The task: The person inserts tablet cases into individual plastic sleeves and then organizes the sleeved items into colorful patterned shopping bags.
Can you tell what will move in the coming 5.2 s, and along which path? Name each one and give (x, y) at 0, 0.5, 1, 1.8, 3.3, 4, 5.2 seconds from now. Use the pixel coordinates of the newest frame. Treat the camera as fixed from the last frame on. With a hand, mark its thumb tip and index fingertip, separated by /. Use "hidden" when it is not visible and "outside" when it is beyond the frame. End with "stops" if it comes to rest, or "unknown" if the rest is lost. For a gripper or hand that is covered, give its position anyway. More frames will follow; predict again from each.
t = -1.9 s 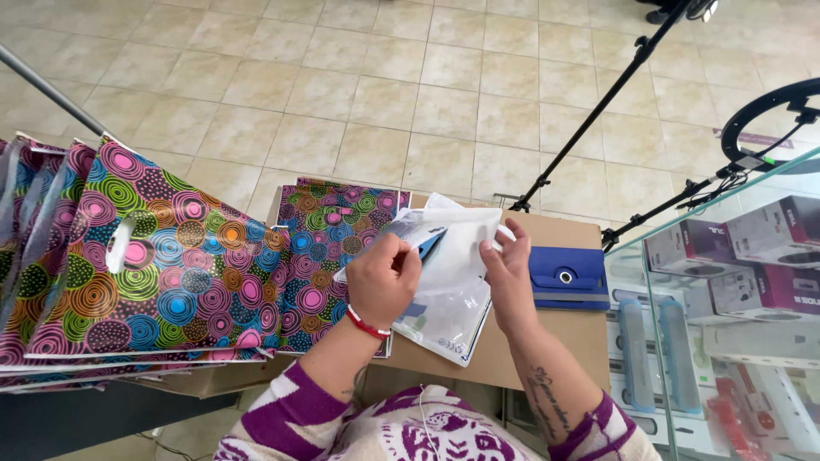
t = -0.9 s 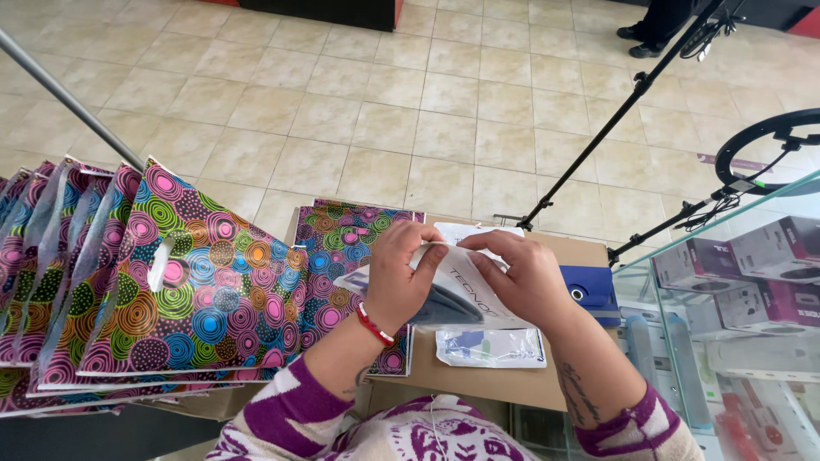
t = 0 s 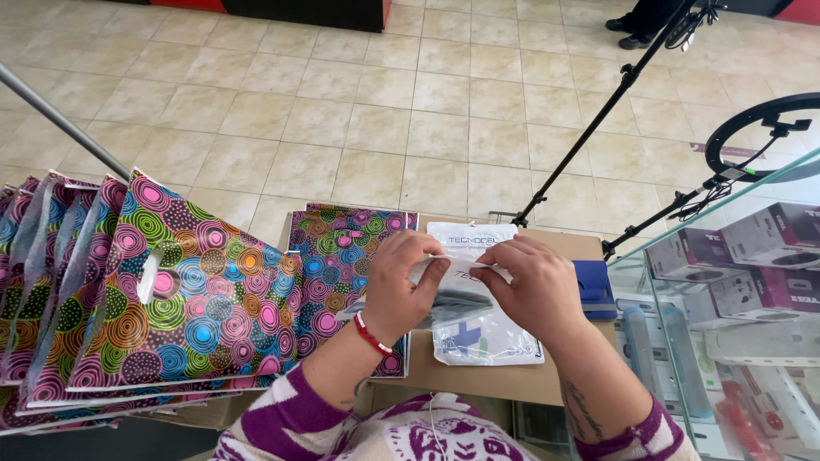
white and clear plastic sleeve: (451, 284) (457, 282) (469, 290) (475, 302) (481, 300) (477, 295) (468, 306)
light blue tablet case: (451, 305) (456, 296) (469, 305) (466, 315) (466, 311) (467, 307) (468, 320)
left hand: (447, 254)/(441, 258) (443, 256)/(436, 260) (453, 262)/(439, 273) (451, 277)/(440, 283) (436, 283)/(435, 278) (433, 282)/(430, 278) (463, 285)/(456, 287)
right hand: (481, 269)/(484, 263) (495, 266)/(498, 263) (499, 274)/(500, 270) (519, 283)/(519, 281) (553, 280)/(552, 273) (531, 288)/(528, 271) (475, 290)/(474, 284)

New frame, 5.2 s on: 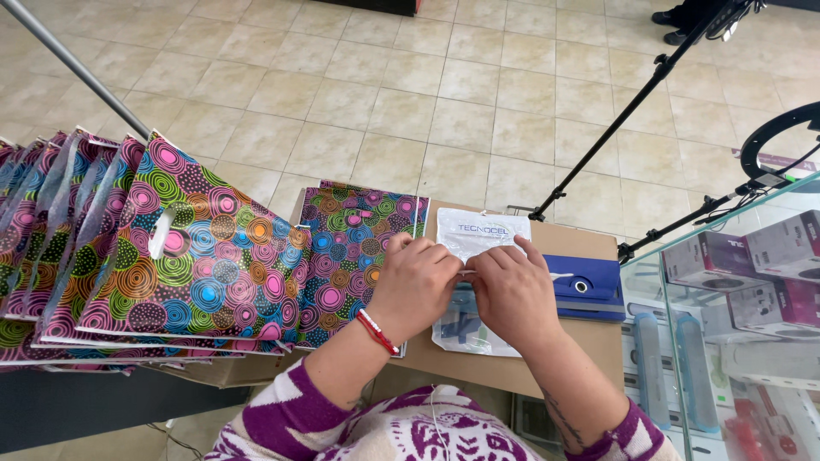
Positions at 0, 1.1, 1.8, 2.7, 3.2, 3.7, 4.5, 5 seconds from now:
white and clear plastic sleeve: (464, 289) (490, 238) (497, 236) (608, 257) (590, 272) (583, 274) (550, 289) (550, 299)
light blue tablet case: (463, 303) (472, 261) (471, 254) (568, 259) (549, 276) (547, 277) (522, 291) (522, 298)
colorful patterned shopping bag: (355, 256) (362, 266) (310, 203) (445, 280) (388, 277) (384, 273) (393, 274) (395, 275)
left hand: (460, 268)/(453, 269) (379, 310)/(375, 295) (281, 278)/(298, 269) (406, 345)/(408, 343) (434, 299)/(430, 295) (446, 299)/(441, 300) (452, 293)/(450, 294) (457, 296)/(455, 295)
right hand: (473, 275)/(473, 269) (532, 243)/(542, 240) (531, 234)/(527, 233) (610, 275)/(632, 259) (593, 284)/(611, 272) (596, 284)/(607, 275) (587, 293)/(590, 294) (579, 295)/(578, 300)

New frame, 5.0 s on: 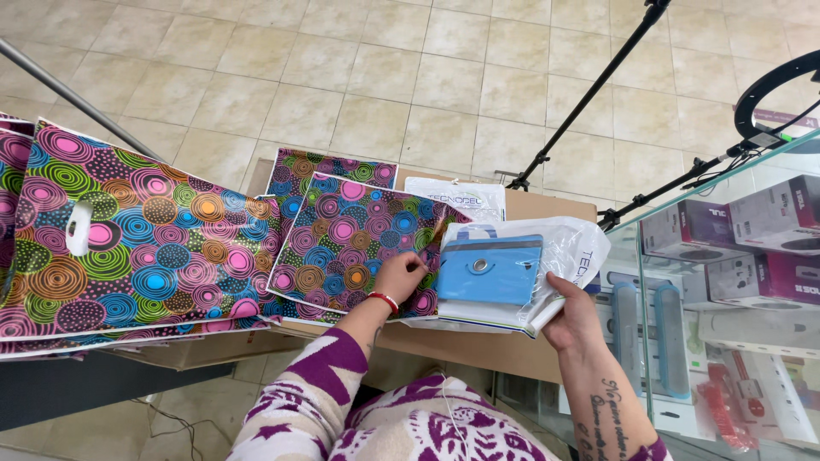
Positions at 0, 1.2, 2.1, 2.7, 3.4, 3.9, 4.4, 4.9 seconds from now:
white and clear plastic sleeve: (519, 271) (533, 275) (516, 272) (488, 226) hidden hidden (133, 212) (133, 212)
colorful patterned shopping bag: (361, 248) (362, 252) (367, 258) (427, 239) (270, 208) (174, 241) (177, 234) (196, 235)
left hand: (426, 269)/(424, 267) (423, 262)/(431, 239) (433, 260)/(445, 239) (457, 244)/(466, 209) (218, 201)/(210, 160) (77, 223)/(41, 188) (253, 281)/(252, 246) (291, 277)/(295, 270)
right hand: (548, 267)/(549, 272) (571, 282)/(571, 279) (560, 275)/(558, 271) (461, 249)/(460, 240) (340, 220)/(335, 193) (258, 267)/(272, 244) (248, 290)/(259, 258) (303, 295)/(304, 278)

